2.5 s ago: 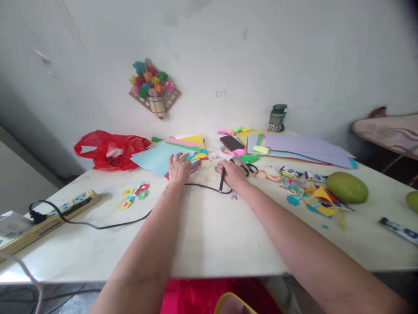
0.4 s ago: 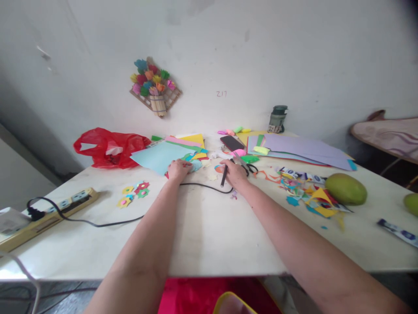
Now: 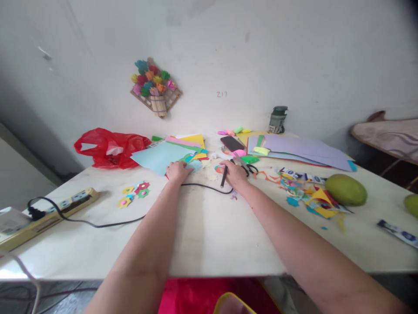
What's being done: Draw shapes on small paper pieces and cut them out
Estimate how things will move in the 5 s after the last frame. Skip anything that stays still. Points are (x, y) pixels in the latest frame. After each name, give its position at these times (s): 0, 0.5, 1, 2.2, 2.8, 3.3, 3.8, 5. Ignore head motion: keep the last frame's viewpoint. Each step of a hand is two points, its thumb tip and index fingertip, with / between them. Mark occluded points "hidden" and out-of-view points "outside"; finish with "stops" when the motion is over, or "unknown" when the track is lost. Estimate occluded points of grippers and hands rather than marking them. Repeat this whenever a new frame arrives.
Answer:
black pen: (224, 176) (224, 177) (224, 177) (211, 176) (204, 168) (204, 168) (204, 168) hidden
black-handled scissors: (248, 167) (248, 167) (248, 167) (248, 167) (245, 168) (243, 169) (240, 165) hidden
small light blue paper piece: (194, 166) (194, 165) (192, 164) (198, 161) (192, 164) (192, 163) (189, 159) (209, 162)
left hand: (192, 168)/(187, 166) (189, 166)/(186, 163) (185, 159)/(184, 160) (201, 157)/(192, 162) (188, 162)/(187, 162) (186, 161)/(186, 161) (186, 156)/(185, 156) (213, 162)/(212, 162)
right hand: (221, 168)/(220, 165) (221, 168)/(219, 165) (221, 168)/(220, 165) (223, 172)/(222, 172) (234, 163)/(232, 159) (246, 168)/(248, 164) (243, 169)/(244, 164) unknown

